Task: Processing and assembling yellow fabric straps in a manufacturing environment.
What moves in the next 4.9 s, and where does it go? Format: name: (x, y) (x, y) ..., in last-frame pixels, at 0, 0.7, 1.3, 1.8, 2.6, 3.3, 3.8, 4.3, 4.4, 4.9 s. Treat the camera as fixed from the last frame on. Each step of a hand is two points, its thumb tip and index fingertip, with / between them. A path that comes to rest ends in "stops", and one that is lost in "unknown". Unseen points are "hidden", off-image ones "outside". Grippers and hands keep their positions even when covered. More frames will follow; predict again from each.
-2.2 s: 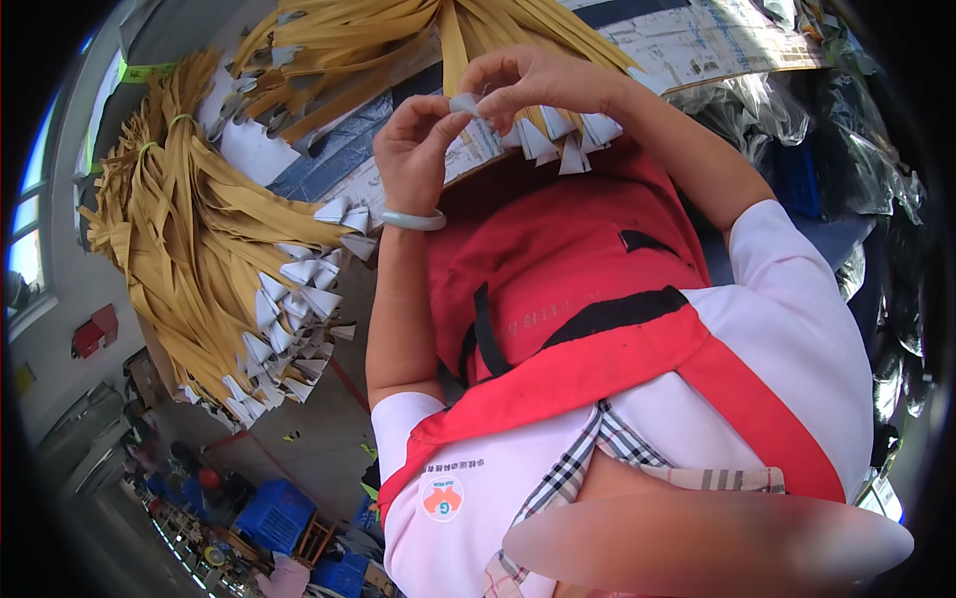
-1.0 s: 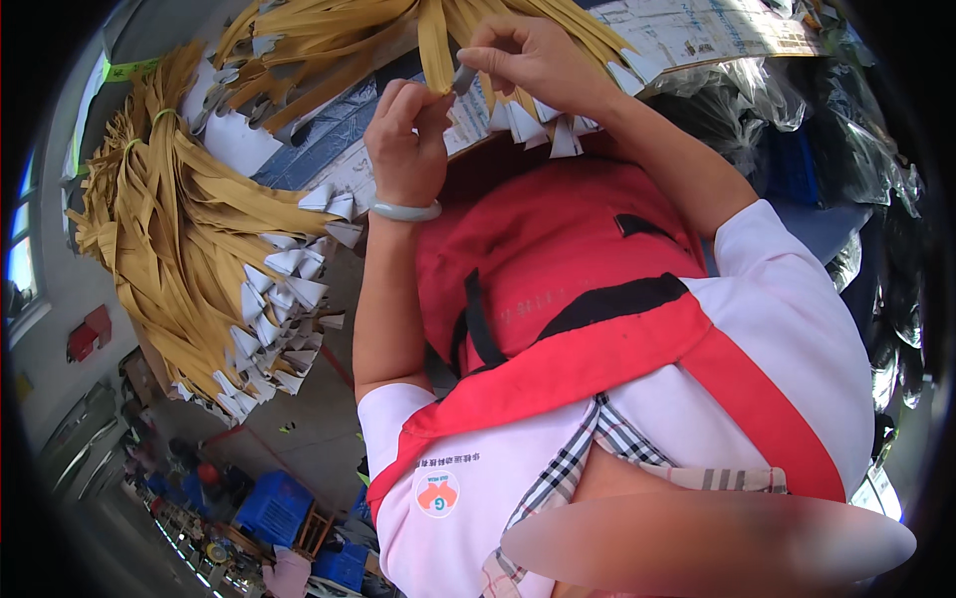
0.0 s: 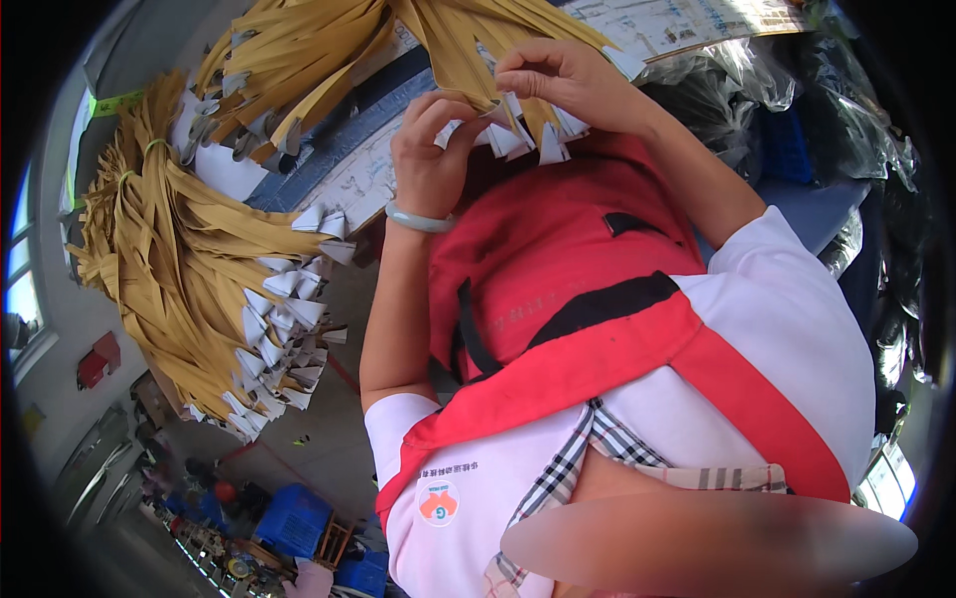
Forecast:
yellow fabric strap with white tip: (466, 72) (412, 60) (414, 57) (407, 56) (314, 104) hidden hidden hidden hidden hidden
yellow fabric strap with white tip: hidden hidden hidden hidden hidden (455, 71) (429, 55) (432, 60) stops
left hand: (480, 128)/(476, 117) (437, 130)/(428, 112) (436, 138)/(428, 121) (398, 103)/(391, 94) (240, 180)/(226, 179) (471, 139)/(466, 132) (430, 109)/(427, 104) (443, 114)/(426, 100) (437, 103)/(421, 101) (425, 117)/(421, 100)
right hand: (504, 96)/(500, 95) (444, 125)/(433, 113) (449, 132)/(447, 118) (411, 89)/(416, 81) (486, 49)/(493, 52) (483, 118)/(477, 118) (454, 124)/(447, 116) (448, 105)/(454, 104) (447, 101)/(454, 97) (451, 100)/(448, 96)

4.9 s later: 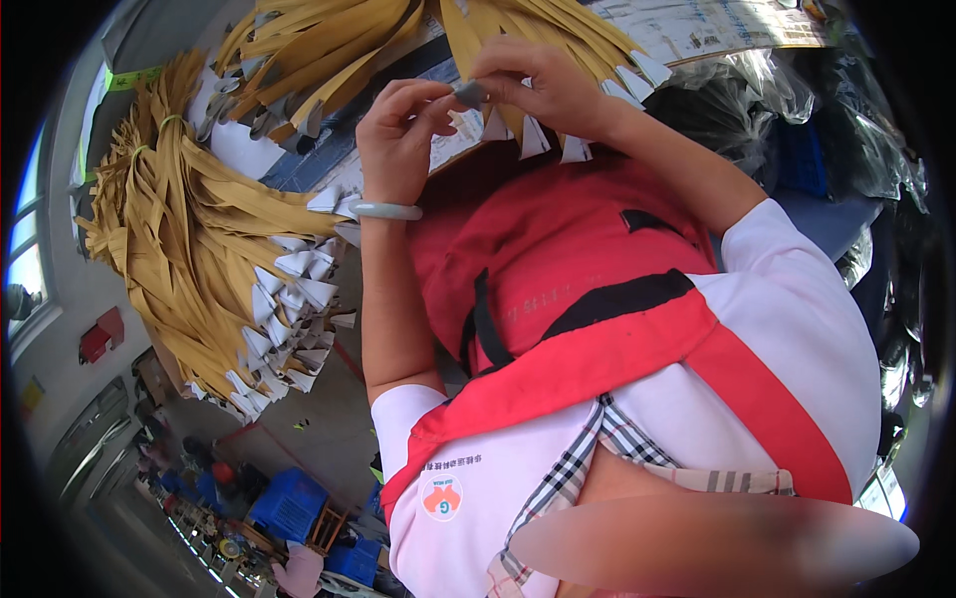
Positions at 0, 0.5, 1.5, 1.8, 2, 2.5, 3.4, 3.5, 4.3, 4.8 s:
yellow fabric strap with white tip: hidden hidden (459, 65) (450, 65) (451, 57) (462, 47) (335, 89) (335, 89) hidden hidden
yellow fabric strap with white tip: hidden hidden hidden hidden hidden hidden (490, 64) (495, 64) (495, 60) (471, 41)
left hand: (451, 102)/(448, 86) (452, 102)/(449, 106) (485, 135)/(464, 120) (476, 130)/(465, 122) (467, 123)/(457, 113) (458, 105)/(449, 101) (338, 145)/(334, 136) (426, 139)/(425, 131) (498, 135)/(491, 114) (463, 108)/(456, 95)
right hand: (479, 87)/(476, 83) (489, 66)/(496, 78) (478, 114)/(486, 116) (483, 129)/(483, 124) (483, 127)/(478, 120) (465, 100)/(466, 93) (496, 138)/(491, 119) (498, 141)/(494, 124) (505, 129)/(510, 122) (486, 112)/(482, 105)

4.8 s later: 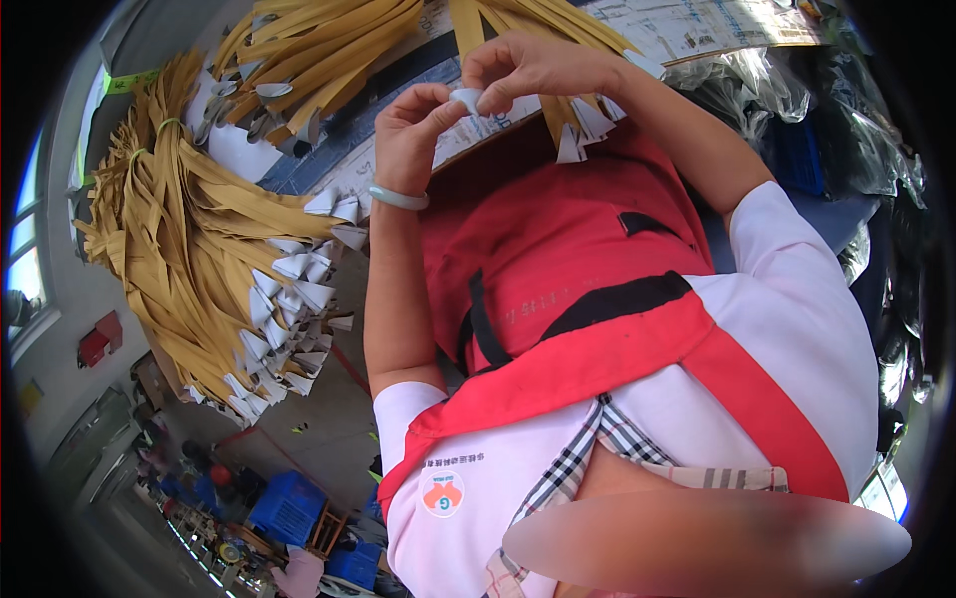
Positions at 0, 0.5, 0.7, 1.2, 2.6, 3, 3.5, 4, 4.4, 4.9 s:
yellow fabric strap with white tip: hidden hidden hidden hidden hidden (521, 5) (473, 42) (475, 55) (472, 58) (449, 34)
left hand: (461, 109)/(454, 96) (449, 97)/(444, 95) (443, 98)/(434, 88) (478, 118)/(464, 122) (523, 154)/(527, 146) (548, 166)/(552, 161) (511, 101)/(517, 94) (495, 113)/(488, 98) (506, 136)/(510, 117) (443, 102)/(445, 103)
right hand: (483, 112)/(479, 106) (457, 97)/(469, 88) (458, 89)/(463, 85) (472, 86)/(481, 78) (617, 72)/(622, 65) (541, 18)/(553, 7) (499, 67)/(500, 69) (495, 75)/(500, 80) (494, 76)/(499, 84) (469, 113)/(462, 106)

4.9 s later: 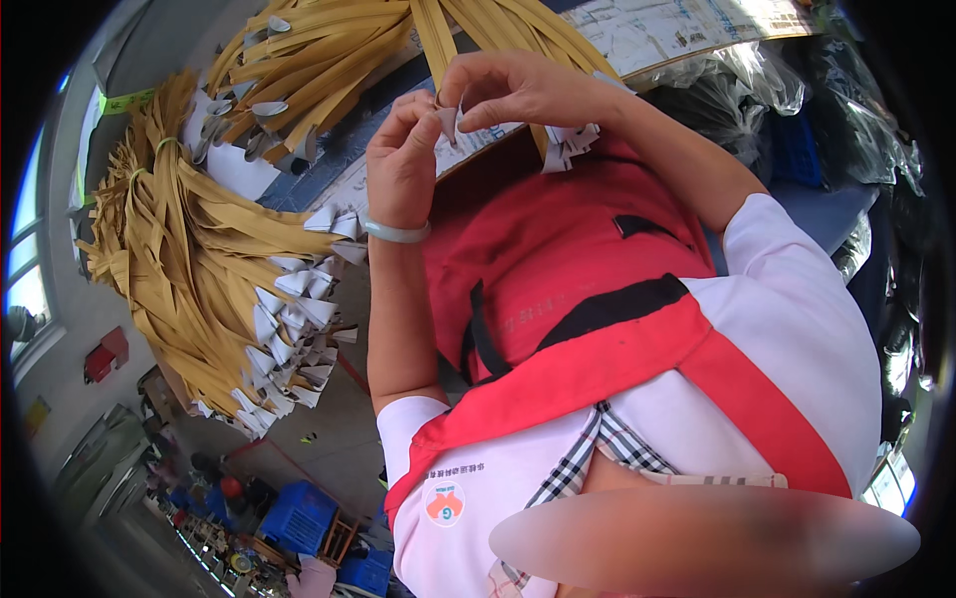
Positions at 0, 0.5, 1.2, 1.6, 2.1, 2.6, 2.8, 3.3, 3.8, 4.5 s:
yellow fabric strap with white tip: (438, 48) (446, 44) (449, 71) (345, 92) hidden hidden hidden hidden hidden hidden
yellow fabric strap with white tip: hidden hidden hidden hidden (544, 56) (503, 58) (474, 57) (456, 44) (458, 48) (450, 60)
left hand: (435, 118)/(436, 119) (451, 115)/(439, 109) (469, 129)/(457, 133) (245, 183)/(236, 176) (552, 123)/(556, 101) (532, 127)/(530, 108) (503, 120)/(499, 107) (470, 106)/(464, 91) (469, 105)/(460, 96) (461, 119)/(447, 118)
right hand: (460, 129)/(454, 122) (457, 109)/(456, 105) (471, 105)/(472, 105) (608, 39)/(616, 51) (606, 92)/(613, 82) (549, 113)/(550, 106) (523, 98)/(512, 94) (484, 97)/(483, 96) (474, 100)/(482, 98) (466, 91)/(477, 97)

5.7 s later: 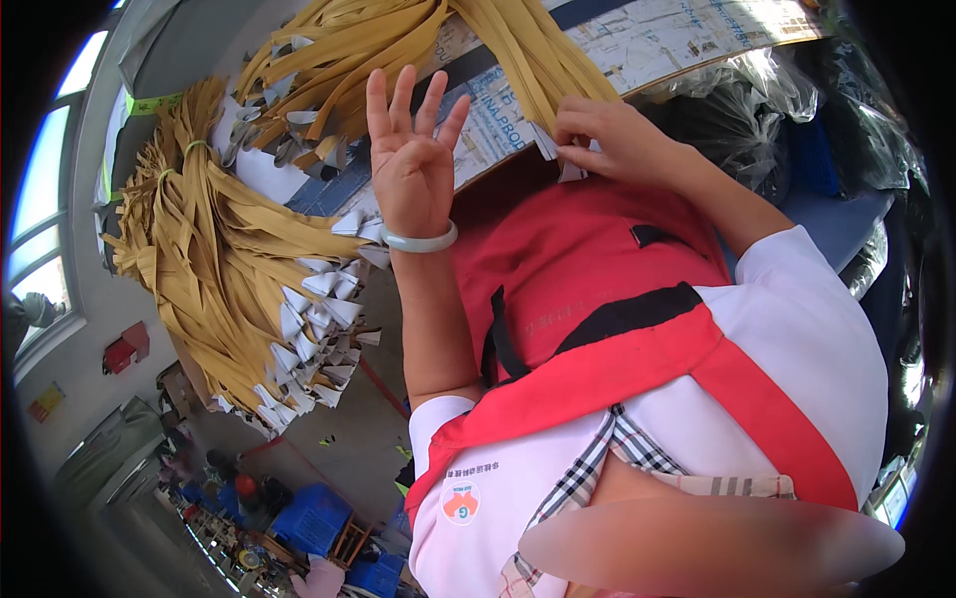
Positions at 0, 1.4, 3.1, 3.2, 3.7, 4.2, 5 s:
yellow fabric strap with white tip: (515, 78) (512, 92) (458, 62) (463, 57) (463, 77) (375, 106) hidden
yellow fabric strap with white tip: hidden hidden hidden hidden hidden (554, 88) (483, 85)
left hand: (443, 143)/(385, 71) (417, 142)/(403, 175) (462, 115)/(456, 113) (472, 119)/(469, 113) (475, 136)/(470, 132) (313, 181)/(302, 171) (518, 147)/(511, 136)
right hand: (565, 151)/(569, 143) (557, 163)/(560, 155) (473, 119)/(481, 110) (479, 94)/(481, 82) (479, 103)/(484, 109) (588, 129)/(597, 120) (548, 114)/(539, 115)

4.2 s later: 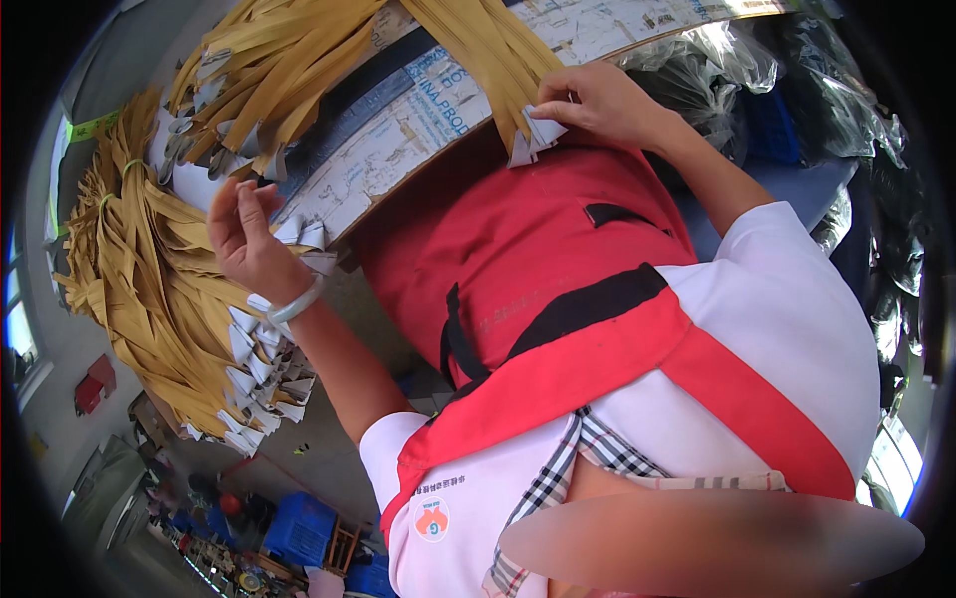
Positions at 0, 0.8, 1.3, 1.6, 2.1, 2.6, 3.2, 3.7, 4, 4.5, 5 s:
yellow fabric strap with white tip: (500, 67) (422, 69) (415, 55) (407, 54) (420, 44) (307, 97) (314, 105) hidden hidden hidden hidden
yellow fabric strap with white tip: hidden hidden hidden hidden hidden hidden (499, 84) (476, 87) (447, 74) (447, 62) (437, 67)
left hand: (246, 191)/(234, 181) (462, 133)/(455, 120) (452, 137)/(443, 118) (429, 115)/(418, 109) (413, 104)/(400, 88) (289, 146)/(290, 159) (199, 227)/(188, 221) (478, 162)/(478, 142) (463, 156)/(449, 137) (439, 147)/(429, 124) (446, 147)/(434, 136)
right hand: (538, 107)/(547, 98) (495, 95)/(484, 96) (468, 126)/(472, 112) (437, 104)/(443, 105) (423, 78)/(416, 72) (477, 28)/(482, 39) (477, 197)/(459, 188) (510, 152)/(508, 146) (462, 136)/(465, 135) (451, 136)/(450, 138) (454, 136)/(453, 140)

